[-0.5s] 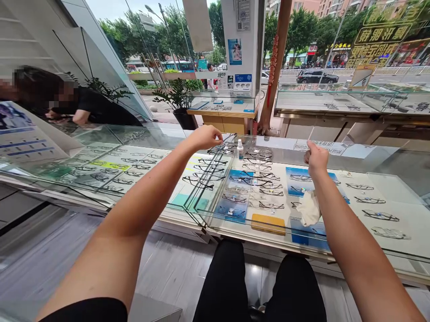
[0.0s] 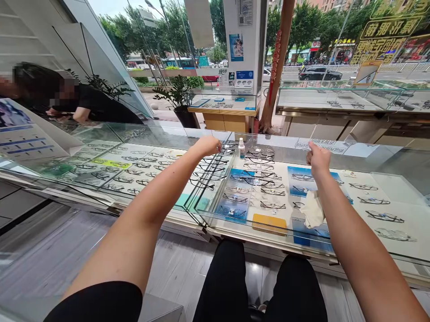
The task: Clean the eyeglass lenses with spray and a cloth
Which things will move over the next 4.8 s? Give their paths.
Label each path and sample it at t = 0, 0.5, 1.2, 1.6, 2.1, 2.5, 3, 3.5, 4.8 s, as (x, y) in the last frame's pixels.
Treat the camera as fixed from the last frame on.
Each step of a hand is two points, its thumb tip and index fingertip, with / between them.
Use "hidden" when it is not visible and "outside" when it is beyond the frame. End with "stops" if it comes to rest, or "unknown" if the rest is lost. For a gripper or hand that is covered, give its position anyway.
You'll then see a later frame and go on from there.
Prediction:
black-framed eyeglasses: hidden hidden hidden (217, 134) (267, 132) (279, 148) stops
left hand: (218, 153)/(219, 152) (216, 154)/(217, 154) (221, 150)/(221, 148) (213, 135)/(212, 134) (270, 131)/(264, 135) (281, 149)/(276, 152) (281, 151)/(278, 153) (279, 149)/(277, 151) (277, 153)/(278, 152)
right hand: (306, 139)/(318, 153) (305, 139)/(317, 154) (304, 139)/(315, 153) (303, 139)/(313, 153) (295, 139)/(305, 154) (277, 151)/(279, 156) (278, 150)/(278, 155) (278, 150)/(276, 154) (285, 147)/(300, 140)

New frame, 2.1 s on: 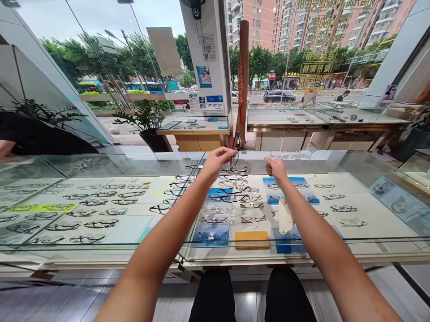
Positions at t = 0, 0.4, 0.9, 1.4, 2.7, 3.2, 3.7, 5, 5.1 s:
black-framed eyeglasses: (234, 152) (248, 165) (248, 165) (247, 164) (250, 166) (253, 162) (254, 157) (249, 165) (248, 165)
left hand: (237, 151)/(234, 154) (250, 165)/(247, 168) stops
right hand: (261, 155)/(273, 166) (247, 167)/(251, 171) (248, 166)/(250, 171) (248, 167)/(248, 169) (254, 162)/(266, 154) (258, 163)/(260, 151) (263, 166)/(261, 151) (244, 174)/(243, 168) (244, 173)/(242, 167)

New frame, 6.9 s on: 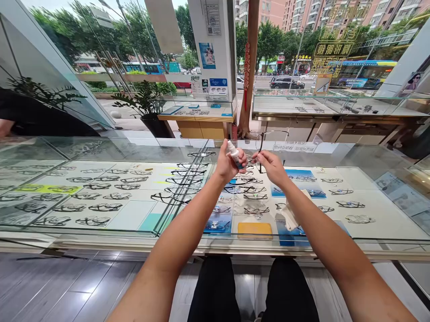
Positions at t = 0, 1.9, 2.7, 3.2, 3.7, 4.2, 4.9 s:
black-framed eyeglasses: (262, 152) (267, 152) (271, 148) (286, 141) (287, 141) (278, 144) (275, 148)
small white spray bottle: (234, 155) (217, 150) (218, 154) stops
cream cleaning cloth: (290, 216) (290, 216) (290, 216) (292, 214) (280, 197) (250, 167) (250, 158)
left hand: (228, 135)/(237, 157) (223, 154)/(220, 151) (223, 153)/(210, 141) (297, 229)/(298, 214) (279, 178)/(275, 182) (249, 146)/(243, 152) (238, 148)/(236, 144)
right hand: (257, 154)/(252, 160) (263, 149)/(259, 154) (268, 145)/(264, 151) (283, 136)/(277, 142) (283, 135)/(278, 142) (273, 141)/(270, 148) (276, 140)/(274, 146)

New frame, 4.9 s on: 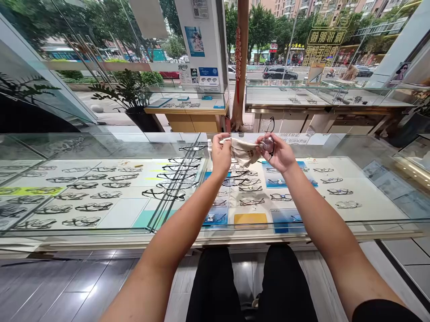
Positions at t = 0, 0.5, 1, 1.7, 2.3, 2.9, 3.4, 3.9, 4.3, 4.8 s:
black-framed eyeglasses: (268, 140) (267, 141) (266, 139) (262, 142) (263, 140) (261, 142) stops
cream cleaning cloth: (243, 151) (250, 160) stops
left hand: (231, 141)/(229, 137) (255, 153)/(253, 154) (255, 155)/(256, 158) (247, 144)/(241, 149) (248, 141)/(247, 148) (250, 146)/(254, 154) (256, 150)/(257, 152) (258, 154)/(257, 158) (260, 159)/(259, 153) (260, 158)/(256, 156)
right hand: (269, 131)/(267, 138) (267, 131)/(265, 139) (265, 133)/(262, 141) (257, 139)/(254, 145) (261, 137)/(257, 144) (258, 141)/(255, 149) (258, 140)/(254, 145) (258, 140)/(254, 146) (257, 141)/(253, 146) (255, 143)/(249, 147)

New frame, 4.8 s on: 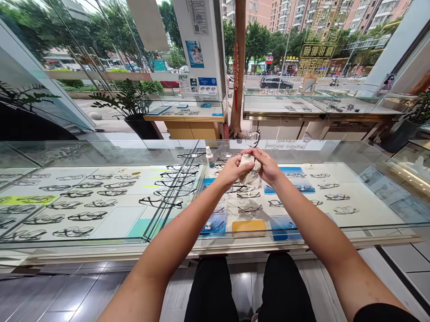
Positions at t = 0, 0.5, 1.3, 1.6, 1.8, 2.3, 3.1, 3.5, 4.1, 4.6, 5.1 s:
black-framed eyeglasses: (255, 148) (255, 149) (254, 151) (253, 150) (253, 150) (253, 150) (251, 153) (248, 154) (248, 155) (246, 155) (246, 158)
cream cleaning cloth: (249, 168) (248, 168) (248, 171) (248, 170) (246, 170) (242, 161) (236, 159) (240, 163) (240, 165) (240, 167) (239, 168)
left hand: (257, 165)/(254, 163) (255, 158)/(251, 157) (256, 162)/(252, 164) (255, 160)/(252, 160) (249, 152)/(251, 157) (235, 143)/(244, 153) (226, 136)/(235, 146) (238, 144)/(243, 151) (249, 157)/(247, 153) (241, 148)/(244, 158) (248, 156)/(242, 158)
right hand: (252, 150)/(247, 154) (250, 151)/(246, 153) (252, 150)/(251, 153) (250, 153)/(251, 155) (248, 153)/(248, 155) (252, 151)/(251, 154) (250, 158)/(252, 162) (248, 160)/(251, 165) (248, 161)/(249, 164) (246, 164)/(248, 169) (246, 166)/(247, 169)

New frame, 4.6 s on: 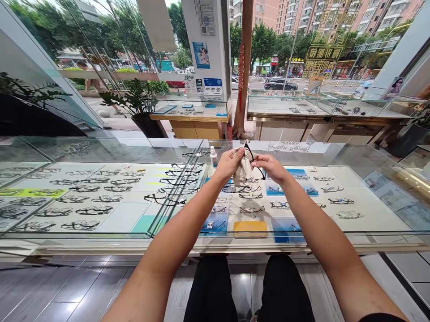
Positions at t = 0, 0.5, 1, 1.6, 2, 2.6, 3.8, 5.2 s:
left hand: (246, 148)/(248, 158) (253, 156)/(246, 158) (253, 155)/(252, 153) (256, 159)/(248, 156) (252, 152)/(247, 155) (248, 150)/(249, 147) (255, 156)/(247, 156) (243, 143)/(244, 154)

